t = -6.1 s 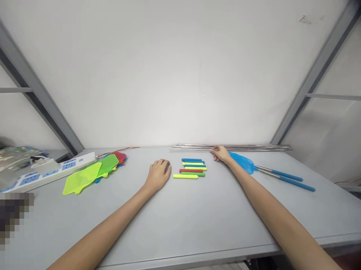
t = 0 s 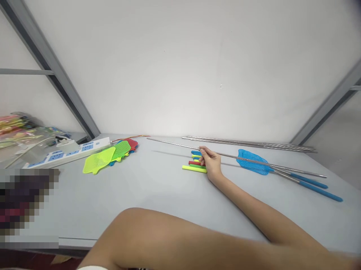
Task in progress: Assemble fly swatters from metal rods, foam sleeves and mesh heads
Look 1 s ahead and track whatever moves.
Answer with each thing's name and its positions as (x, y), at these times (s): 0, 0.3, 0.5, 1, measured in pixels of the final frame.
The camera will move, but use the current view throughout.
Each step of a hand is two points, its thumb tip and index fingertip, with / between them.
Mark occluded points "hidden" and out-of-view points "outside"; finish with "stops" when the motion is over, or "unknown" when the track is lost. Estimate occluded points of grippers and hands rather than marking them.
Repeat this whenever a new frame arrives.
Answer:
thin metal rod: (236, 157) (234, 157) (236, 159) (244, 164)
right hand: (202, 150)/(199, 147) (202, 150)/(199, 148) (204, 150)/(200, 148) (205, 160)/(200, 157)

